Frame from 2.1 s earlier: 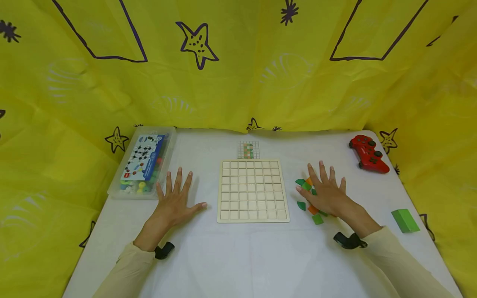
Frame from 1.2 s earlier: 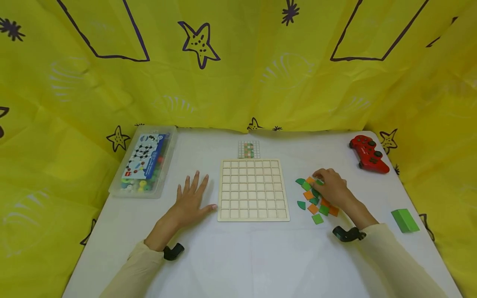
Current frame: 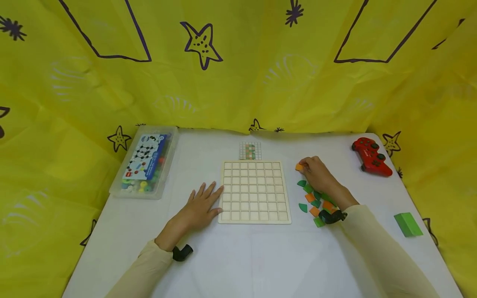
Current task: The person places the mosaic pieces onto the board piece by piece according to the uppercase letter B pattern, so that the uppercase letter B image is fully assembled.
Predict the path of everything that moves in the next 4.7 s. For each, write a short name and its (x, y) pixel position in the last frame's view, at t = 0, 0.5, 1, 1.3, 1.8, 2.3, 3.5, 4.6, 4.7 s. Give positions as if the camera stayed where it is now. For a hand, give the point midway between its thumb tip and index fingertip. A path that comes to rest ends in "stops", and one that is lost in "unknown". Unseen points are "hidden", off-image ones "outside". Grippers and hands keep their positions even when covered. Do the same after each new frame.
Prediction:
orange square tile: (299, 167) (265, 169) (244, 172) stops
light green square tile: (320, 186) (320, 186) (320, 186) (320, 186) (320, 186) hidden (312, 172) (255, 172) (254, 172)
right hand: (303, 167) (268, 168) (248, 173) (247, 174) (259, 174) (311, 179) (315, 173) (258, 173) (256, 173)

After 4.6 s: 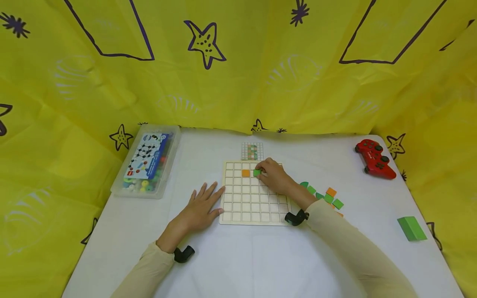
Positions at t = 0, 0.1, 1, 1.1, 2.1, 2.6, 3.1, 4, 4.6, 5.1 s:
dark green quarter-circle tile: (305, 184) (305, 184) hidden hidden (300, 177) (296, 174) (276, 169) (262, 174) stops
right hand: (260, 173) (258, 174) (272, 174) (284, 175) (303, 179) (300, 175) (280, 170) (264, 175) (300, 178) (315, 191)

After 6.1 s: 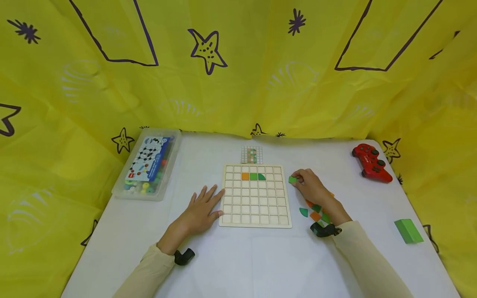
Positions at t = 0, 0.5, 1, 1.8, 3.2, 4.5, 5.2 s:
light green square tile: (293, 180) (261, 178) (245, 184) stops
orange square tile: (329, 195) (329, 195) (329, 195) (329, 195) (321, 186) (267, 182) (262, 184)
right hand: (296, 180) (265, 178) (248, 186) (264, 184) (325, 187) (271, 182) (271, 187)

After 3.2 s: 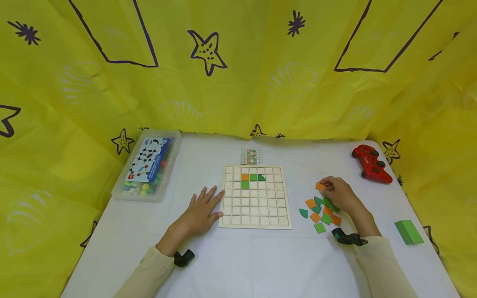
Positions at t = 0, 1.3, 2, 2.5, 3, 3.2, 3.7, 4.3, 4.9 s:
orange square tile: (320, 187) (266, 183) (261, 185) stops
orange square tile: (311, 203) (311, 203) (311, 203) (311, 203) (308, 195) (305, 188) (295, 179) (261, 185) (245, 192)
right hand: (325, 188) (270, 183) (271, 188) (309, 199) (311, 197) (308, 189) (299, 180) (265, 185) (248, 196)

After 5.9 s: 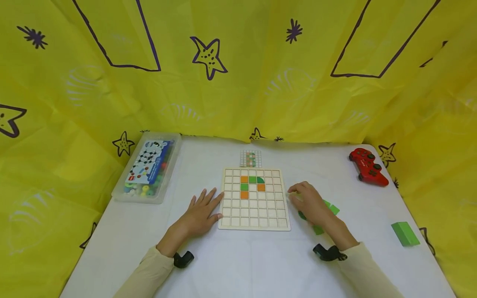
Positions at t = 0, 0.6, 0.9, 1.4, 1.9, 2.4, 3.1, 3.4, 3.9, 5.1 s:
light green square tile: (327, 204) (326, 201) (324, 196) (322, 191) (305, 187) (264, 191) (253, 195) stops
dark green quarter-circle tile: (317, 203) (317, 203) (317, 203) (317, 203) (317, 203) (317, 203) (317, 203) (317, 203) (317, 203) (304, 195)
right hand: (293, 196) (331, 203) (328, 197) (324, 192) (307, 187) (267, 191) (256, 199) (265, 198) (319, 203) (303, 198)

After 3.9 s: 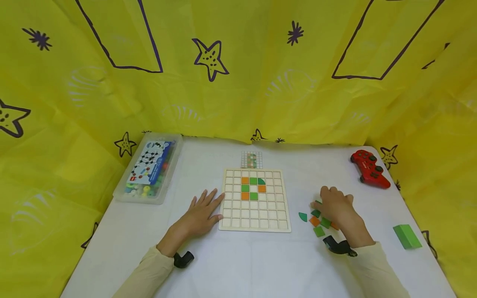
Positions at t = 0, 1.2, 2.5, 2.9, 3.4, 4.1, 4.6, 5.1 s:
dark green quarter-circle tile: (317, 204) (305, 196) (262, 195) stops
light green square tile: (337, 210) (337, 210) (337, 210) (337, 210) (337, 210) (334, 202) (318, 191) (292, 190)
right hand: (320, 204) (304, 200) (265, 200) (265, 200) (280, 196) (337, 203) (321, 193) (294, 191)

